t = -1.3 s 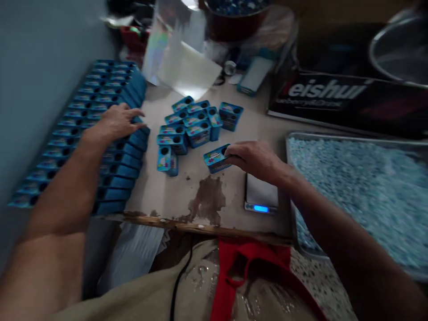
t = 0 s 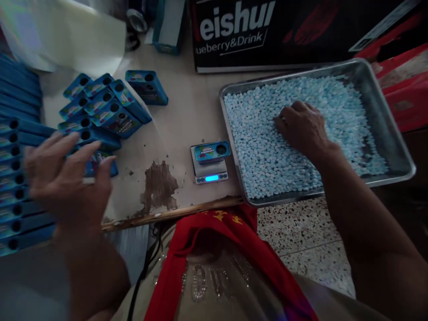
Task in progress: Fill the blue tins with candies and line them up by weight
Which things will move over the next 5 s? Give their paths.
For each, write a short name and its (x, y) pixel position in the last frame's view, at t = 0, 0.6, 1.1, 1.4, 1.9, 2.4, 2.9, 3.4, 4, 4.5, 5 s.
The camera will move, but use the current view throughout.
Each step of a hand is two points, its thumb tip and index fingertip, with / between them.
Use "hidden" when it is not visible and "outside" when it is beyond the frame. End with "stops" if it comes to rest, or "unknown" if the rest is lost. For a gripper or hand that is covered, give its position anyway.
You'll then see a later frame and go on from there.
blue candy tin: (213, 152) (213, 152) (216, 148) (236, 143) (237, 143) (211, 154) (210, 158) (210, 158) (209, 158) (232, 138) (208, 136)
handful of pale blue candies: hidden (295, 137) (277, 138) (281, 122) (270, 126) (278, 135) (266, 137) hidden hidden hidden hidden
left hand: (133, 165)/(112, 145) (191, 173)/(176, 148) (221, 159)/(213, 143) (236, 151)/(235, 134) (239, 150)/(239, 134) (216, 162)/(205, 148) (182, 170)/(169, 152) (166, 171)/(154, 156) (205, 168)/(194, 149) (221, 142)/(236, 132) (211, 145)/(202, 130)
right hand: (276, 120)/(279, 123) (304, 112)/(310, 127) (280, 111)/(281, 126) (307, 69)/(285, 104) (309, 65)/(274, 112) (270, 123)/(276, 122) (252, 144)/(259, 140) (249, 140)/(261, 145) (253, 141)/(254, 139) (258, 127)/(246, 131) (243, 134)/(243, 126)

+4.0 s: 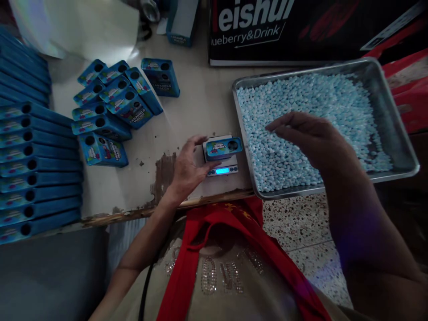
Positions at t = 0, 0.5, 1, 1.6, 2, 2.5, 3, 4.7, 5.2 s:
blue candy tin: (223, 148) (248, 127) (223, 125) (218, 146) (217, 148) (220, 148) (228, 149) (29, 96) (29, 96)
blue candy tin: (103, 150) (103, 150) (103, 150) (103, 150) (103, 150) (103, 150) (103, 150) (217, 145) (224, 144)
left hand: (218, 158)/(207, 139) (236, 131)/(252, 121) (224, 135)/(217, 120) (225, 156)/(215, 139) (224, 158)/(209, 129) (223, 164)/(213, 127) (224, 159)/(232, 146) (31, 95)/outside (123, 149)/(131, 140)
right hand: (270, 130)/(270, 129) (276, 116)/(261, 122) (261, 123)/(260, 115) (265, 129)/(267, 126) (236, 146)/(216, 141) (281, 119)/(279, 116) (264, 123)/(261, 121) (227, 153)/(227, 154) (278, 126)/(284, 115)

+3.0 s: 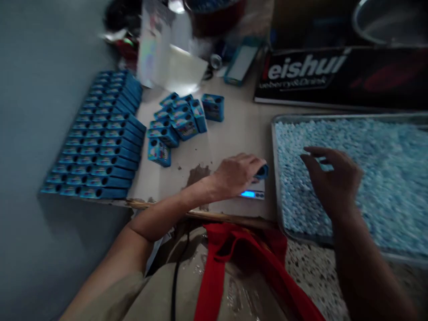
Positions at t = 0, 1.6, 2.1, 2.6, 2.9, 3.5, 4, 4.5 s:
blue candy tin: (257, 170) (132, 106) stops
blue candy tin: (159, 152) (248, 164) (255, 165) stops
handful of pale blue candies: hidden hidden hidden hidden (350, 164) (295, 150) (306, 156) (316, 170)
left hand: (252, 178)/(262, 168) (133, 106)/(125, 81) (173, 150)/(180, 145) (219, 167)/(223, 152) (242, 176)/(237, 143) (257, 169)/(258, 156) (260, 171)/(253, 157) (252, 164)/(244, 149)
right hand: (300, 153)/(297, 151) (256, 173)/(255, 175) (318, 159)/(326, 150) unknown

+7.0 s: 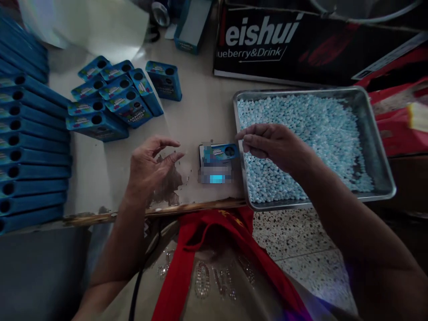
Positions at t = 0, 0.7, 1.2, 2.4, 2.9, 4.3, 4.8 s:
blue candy tin: (221, 153) (215, 155) (221, 155) (231, 153) (235, 139) (17, 79) hidden
blue candy tin: (97, 125) (97, 125) (97, 125) (97, 125) (97, 125) (88, 135) (214, 151)
left hand: (183, 154)/(177, 148) (185, 160)/(178, 150) (200, 158)/(191, 145) (225, 156)/(232, 145) (227, 145)/(239, 133) (41, 74)/(22, 68) unknown
right hand: (238, 140)/(239, 142) (229, 151)/(233, 152) (272, 153)/(275, 148) (259, 142)/(257, 140) (247, 140)/(245, 136) (110, 137)/(109, 141) (225, 156)/(222, 159)

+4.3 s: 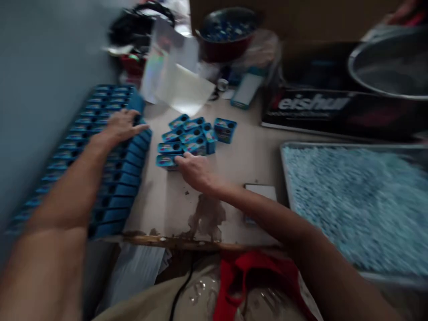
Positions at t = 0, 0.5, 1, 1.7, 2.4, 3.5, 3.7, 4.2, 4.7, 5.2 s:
blue candy tin: (136, 120) hidden hidden (155, 115) stops
blue candy tin: (169, 161) (272, 190) (277, 192) (277, 192) (327, 186) (274, 196) stops
handful of pale blue candies: hidden hidden hidden (370, 194) (382, 182) (332, 176) (332, 176) (323, 180) hidden hidden
right hand: (184, 165)/(179, 167) (282, 197)/(277, 199) (317, 203)/(313, 188) (378, 180)/(350, 198) (413, 163)/(374, 163) (335, 170)/(338, 166) (326, 169)/(332, 164) (319, 167)/(319, 163) (322, 181)/(312, 179) (315, 193)/(307, 190)

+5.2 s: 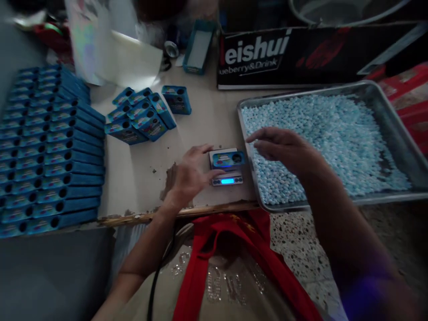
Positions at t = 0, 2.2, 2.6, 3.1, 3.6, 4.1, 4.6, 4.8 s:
blue candy tin: (124, 132) (124, 132) (124, 132) (124, 132) (224, 159) (229, 157) (235, 154) (233, 154)
handful of pale blue candies: hidden hidden hidden (305, 142) (297, 140) (255, 137) (252, 136) (250, 139)
left hand: (229, 172)/(219, 146) (128, 145)/(124, 124) (170, 158)/(168, 135) (223, 174)/(212, 144) (228, 171)/(220, 148) (235, 162)/(227, 150) (238, 157)/(237, 146) (238, 158)/(233, 146)
right hand: (252, 145)/(249, 145) (265, 162)/(264, 144) (284, 133)/(286, 137) (312, 118)/(310, 130) (294, 120)/(298, 136) (252, 116)/(246, 121) stops

